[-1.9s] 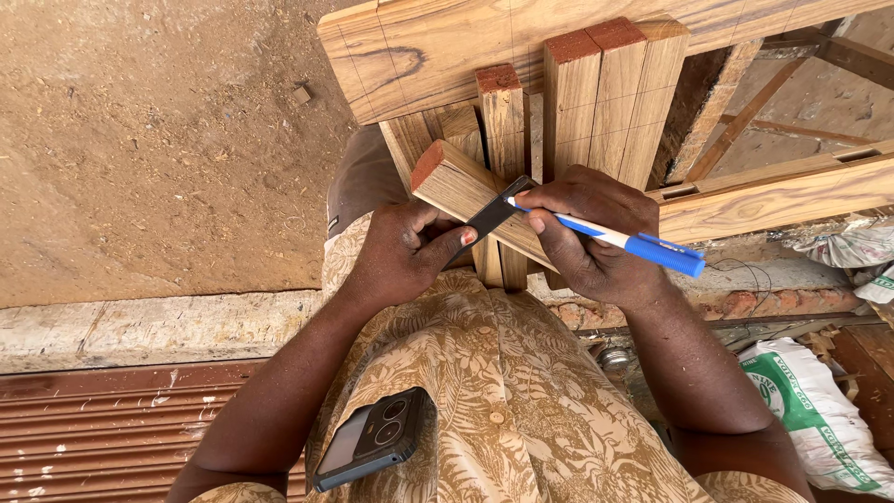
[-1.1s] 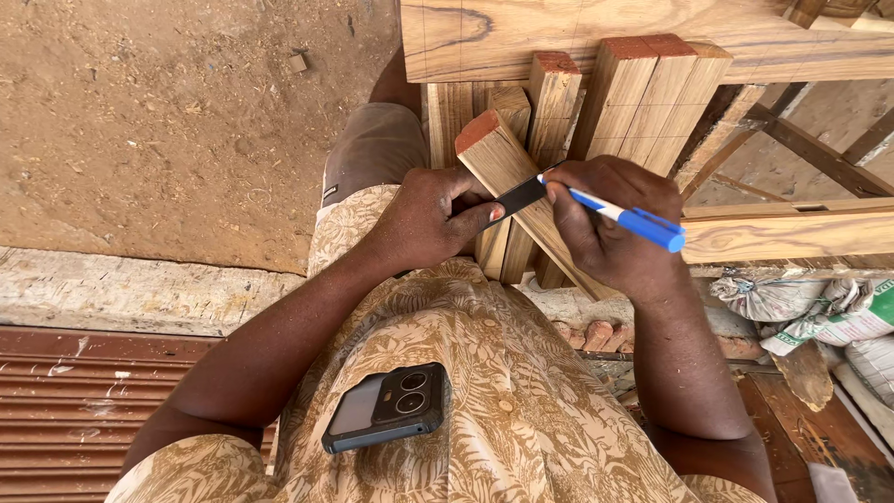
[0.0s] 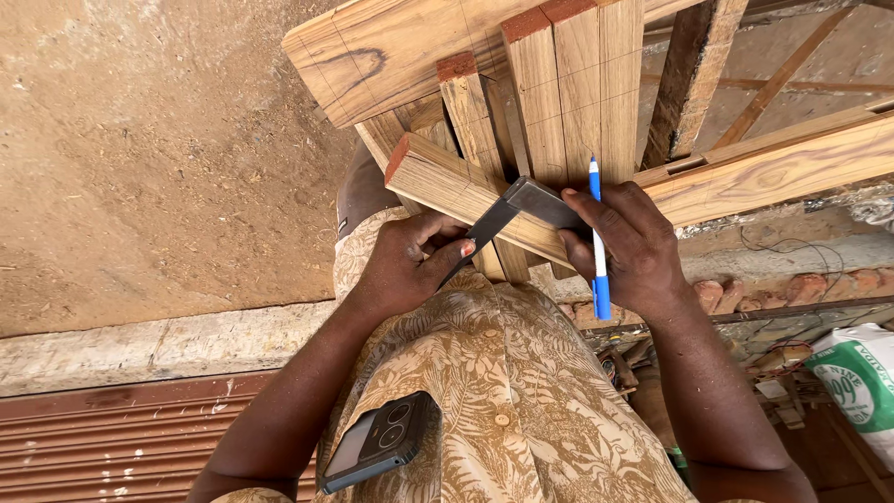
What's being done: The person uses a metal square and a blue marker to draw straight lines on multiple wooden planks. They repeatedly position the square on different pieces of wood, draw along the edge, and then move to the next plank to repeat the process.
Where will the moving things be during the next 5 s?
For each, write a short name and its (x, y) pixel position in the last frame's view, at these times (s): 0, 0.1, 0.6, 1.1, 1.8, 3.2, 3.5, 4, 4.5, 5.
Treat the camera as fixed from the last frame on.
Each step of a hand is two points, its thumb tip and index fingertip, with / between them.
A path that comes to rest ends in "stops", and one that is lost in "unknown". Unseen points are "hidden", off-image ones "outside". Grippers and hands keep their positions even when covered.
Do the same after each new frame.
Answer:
blue and white marker pen: (598, 240) (594, 242) (603, 245) (601, 247) (602, 251) (600, 256) (600, 256) (596, 259) (596, 257) (629, 281)
right hand: (562, 232)/(568, 190) (560, 235)/(566, 191) (565, 239)/(576, 195) (564, 239)/(574, 198) (563, 243)/(575, 203) (560, 246)/(575, 206) (561, 247)/(576, 208) (558, 248)/(576, 210) (557, 247)/(575, 209) (567, 257)/(570, 218)

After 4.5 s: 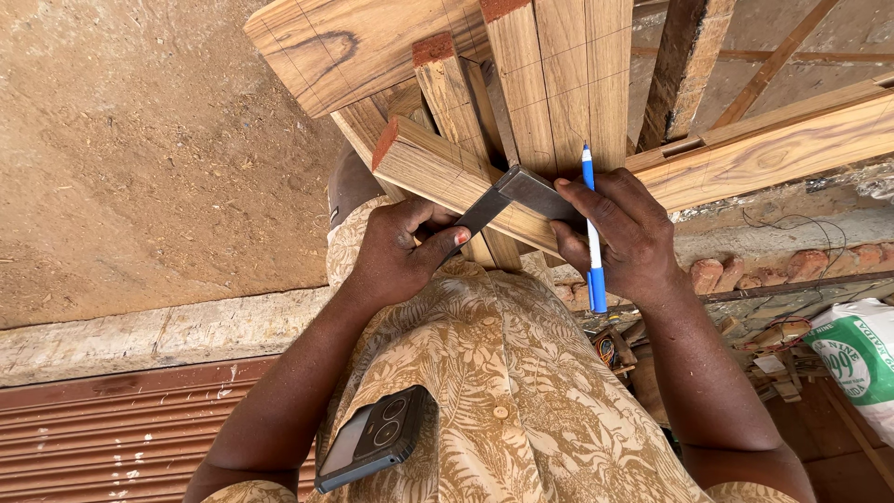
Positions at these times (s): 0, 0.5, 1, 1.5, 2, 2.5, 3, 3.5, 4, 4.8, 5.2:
blue and white marker pen: (592, 231) (619, 257) (524, 243) (543, 215) (513, 241) (563, 211) (625, 316) (708, 250) (560, 247) (632, 338) (772, 246)
metal try square: (490, 204) (486, 201) (475, 218) (487, 201) (479, 211) (479, 199) (491, 270) (365, 308) (373, 306) (569, 293) (820, 153)
short wooden plank with red end: (472, 189) (466, 185) (465, 179) (471, 184) (464, 168) (458, 180) (458, 181) (487, 167) (482, 176) (502, 245) (437, 225)
left hand: (466, 235)/(457, 231) (462, 233)/(455, 231) (468, 233)/(466, 218) (469, 227)/(466, 217) (472, 223)/(468, 212) (462, 225)/(458, 220) (451, 280)/(454, 269) (411, 308)/(388, 296) (418, 312)/(408, 321) (547, 296)/(549, 283) (426, 236)/(439, 196)
right hand: (551, 224)/(562, 181) (551, 238)/(549, 195) (479, 233)/(465, 217) (492, 200)/(489, 189) (477, 224)/(466, 212) (524, 195)/(524, 157) (575, 298)/(576, 250) (641, 224)/(634, 214) (524, 236)/(526, 229) (589, 326)/(637, 290) (744, 222)/(792, 189)

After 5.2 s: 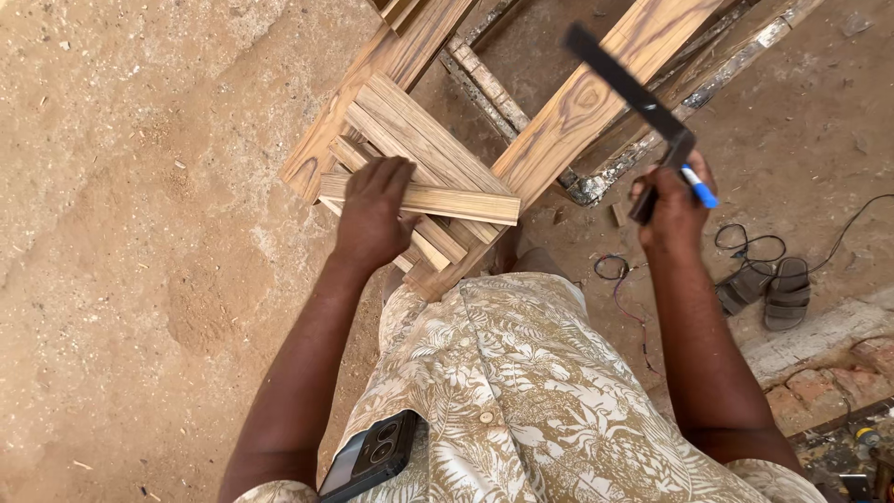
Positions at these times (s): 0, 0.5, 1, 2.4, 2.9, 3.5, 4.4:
blue and white marker pen: (697, 186) (738, 210) (723, 216) (743, 286) (660, 395) (607, 389) (610, 391)
metal try square: (652, 112) (705, 127) (694, 132) (724, 201) (664, 320) (633, 340) (643, 344)
short wooden plank with red end: (422, 198) (451, 138) (472, 89) (558, 7) (580, 72) stops
short wooden plank with pale edge: (415, 240) (415, 240) (415, 240) (415, 240) (415, 240) (453, 208) outside
left hand: (420, 217)/(413, 165) (439, 177)/(431, 132) (458, 133)/(456, 81) (506, 88)/(518, 47) (461, 164)/(467, 133) (423, 211)/(447, 189) (461, 37)/outside
right hand: (653, 173)/(672, 146) (693, 191)/(710, 176) (682, 193)/(700, 184) (704, 255)/(723, 238) (633, 354)/(649, 340) (587, 350)/(604, 345) (592, 352)/(609, 350)

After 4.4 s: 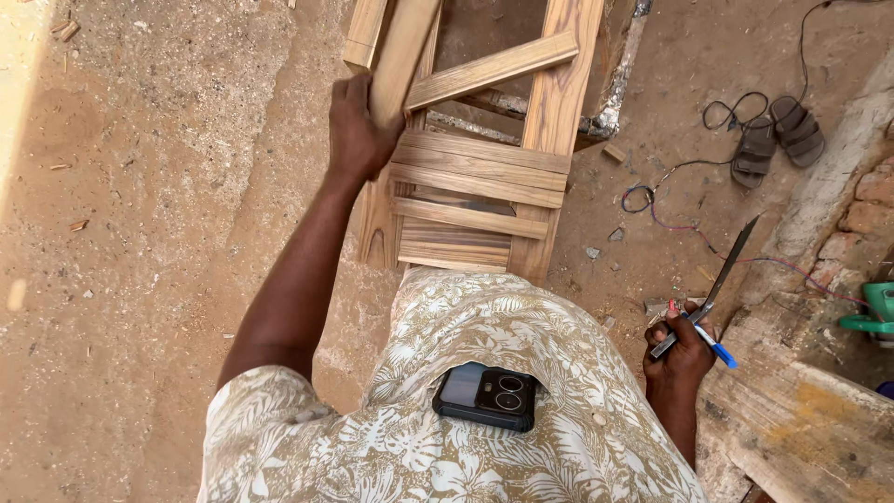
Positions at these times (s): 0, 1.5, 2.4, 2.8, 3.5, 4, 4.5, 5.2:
blue and white marker pen: (714, 345) (694, 362) (692, 371) (692, 368) (692, 365) (688, 368) (739, 385) (656, 276)
metal try square: (719, 282) (694, 306) (694, 314) (693, 308) (693, 304) (687, 304) (699, 292) (626, 228)
short wooden plank with pale edge: (400, 59) (489, 246) (498, 196) (492, 199) (499, 178) (498, 174) (502, 181) (562, 186)
left hand: (406, 114)/(372, 78) (481, 247)/(480, 231) (482, 209)/(492, 169) (468, 214)/(487, 171) (480, 192)/(496, 159) (480, 194)/(491, 156) (501, 203)/(507, 173) (598, 210)/(576, 232)
right hand: (673, 315)/(689, 305) (655, 331)/(676, 319) (656, 340)/(676, 330) (655, 338)/(675, 327) (656, 335)/(676, 324) (653, 337)/(674, 329) (701, 339)/(730, 328) (616, 275)/(657, 247)

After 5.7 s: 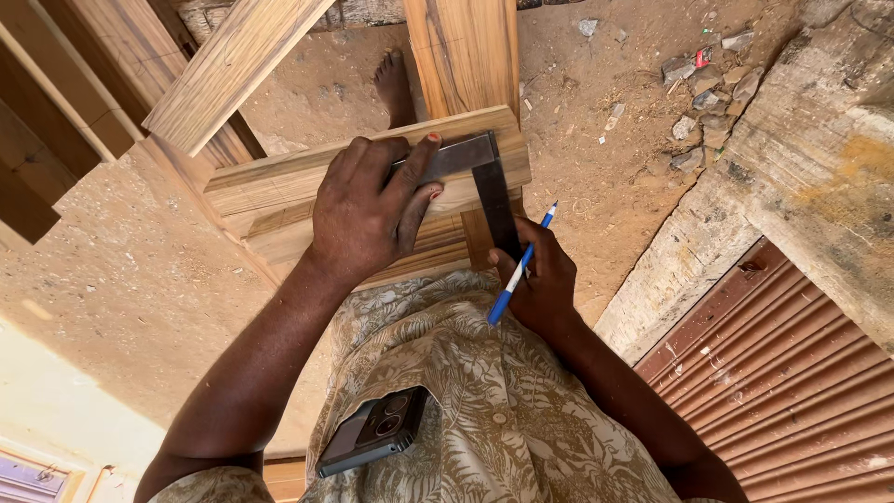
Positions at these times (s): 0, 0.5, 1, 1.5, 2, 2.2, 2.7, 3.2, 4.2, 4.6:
blue and white marker pen: (521, 267) (617, 251) (563, 220) (542, 219) (544, 216) (543, 253) (603, 219) (528, 102) (548, 179) (563, 205)
metal try square: (492, 189) (483, 177) (479, 171) (480, 169) (480, 171) (480, 177) (437, 226) (308, 161) (395, 153) (401, 156)
short wooden plank with pale edge: (436, 200) (440, 182) (440, 178) (444, 177) (443, 180) (443, 185) (452, 187) (390, 165) (345, 175) (351, 161)
left hand: (440, 189)/(432, 135) (434, 181)/(427, 131) (435, 180)/(428, 128) (436, 178)/(429, 128) (435, 178)/(428, 128) (433, 180)/(426, 131) (380, 209)/(346, 182) (265, 180)/(248, 188) (345, 138)/(328, 98) (350, 129)/(337, 102)
right hand: (494, 250)/(516, 219) (581, 219)/(563, 193) (522, 182)/(527, 163) (513, 186)/(514, 164) (513, 187)/(514, 162) (513, 220)/(510, 199) (573, 188)/(576, 165) (505, 80)/(521, 80) (524, 163)/(525, 162) (531, 184)/(531, 181)

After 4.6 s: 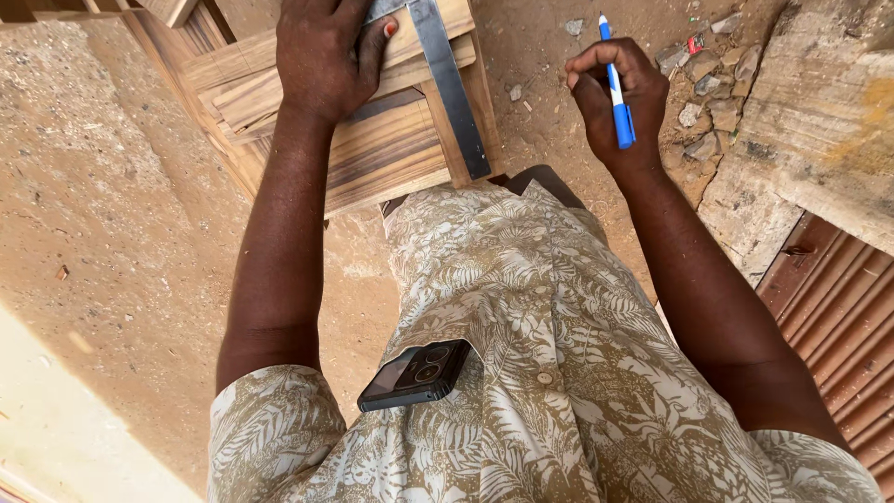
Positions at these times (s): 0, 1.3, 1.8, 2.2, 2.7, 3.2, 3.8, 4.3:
blue and white marker pen: (616, 87) (543, 50) (506, 81) (505, 57) (577, 88) (327, 38) (524, 12) (579, 7)
metal try square: (439, 56) (458, 79) (453, 72) (451, 63) (417, 30) (229, 206) (421, 129) (401, 95)
short wooden plank with pale edge: (388, 50) (410, 54) (404, 49) (405, 44) (363, 47) (296, 39) outside (428, 5)
left hand: (386, 25)/outside (385, 28)/(386, 19) (386, 23)/(386, 15) (387, 18)/(388, 10) outside (221, 213)/(212, 196) (389, 95)/(353, 45) (368, 66)/(346, 3)
right hand: (578, 70)/(578, 65) (492, 43)/(493, 44) (484, 53)/(478, 53) (482, 41)/(471, 37) (537, 67)/(525, 47) (341, 48)/outside (467, 46)/outside (537, 1)/outside

